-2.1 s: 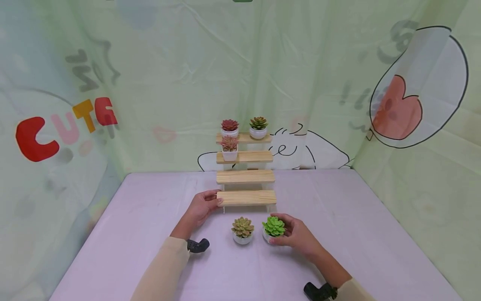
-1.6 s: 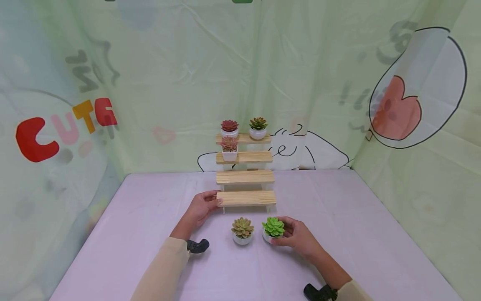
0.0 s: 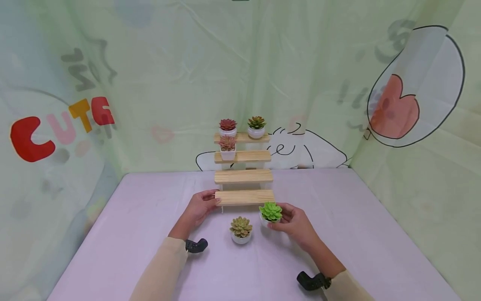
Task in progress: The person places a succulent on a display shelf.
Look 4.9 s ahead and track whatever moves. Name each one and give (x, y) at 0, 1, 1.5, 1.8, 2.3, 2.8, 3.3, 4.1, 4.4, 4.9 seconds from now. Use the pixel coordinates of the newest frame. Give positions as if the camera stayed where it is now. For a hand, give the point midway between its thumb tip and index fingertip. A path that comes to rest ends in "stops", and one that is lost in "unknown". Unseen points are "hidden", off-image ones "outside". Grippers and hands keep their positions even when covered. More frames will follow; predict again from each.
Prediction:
bright green succulent in white pot: (271, 215) (265, 196) (263, 186) (262, 180) (261, 168) (260, 160) (260, 152) (258, 147) stops
right hand: (280, 214) (275, 196) (274, 185) (273, 179) (272, 169) (272, 160) (271, 153) (270, 150) stops

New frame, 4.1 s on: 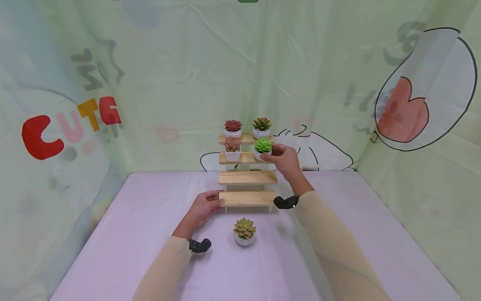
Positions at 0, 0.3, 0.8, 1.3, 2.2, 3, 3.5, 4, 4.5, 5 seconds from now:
right hand: (275, 151) (275, 151) (275, 150) (278, 153) (276, 191) (256, 227) (255, 232) stops

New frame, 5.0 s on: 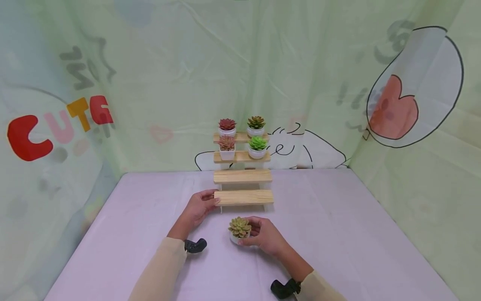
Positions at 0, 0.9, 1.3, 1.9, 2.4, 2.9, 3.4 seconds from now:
olive yellow succulent in white pot: (240, 231) (241, 223) (241, 218) (238, 204) (235, 193) (233, 183) (232, 174)
right hand: (250, 231) (251, 225) (251, 218) (249, 205) (246, 193) (244, 183) (243, 174)

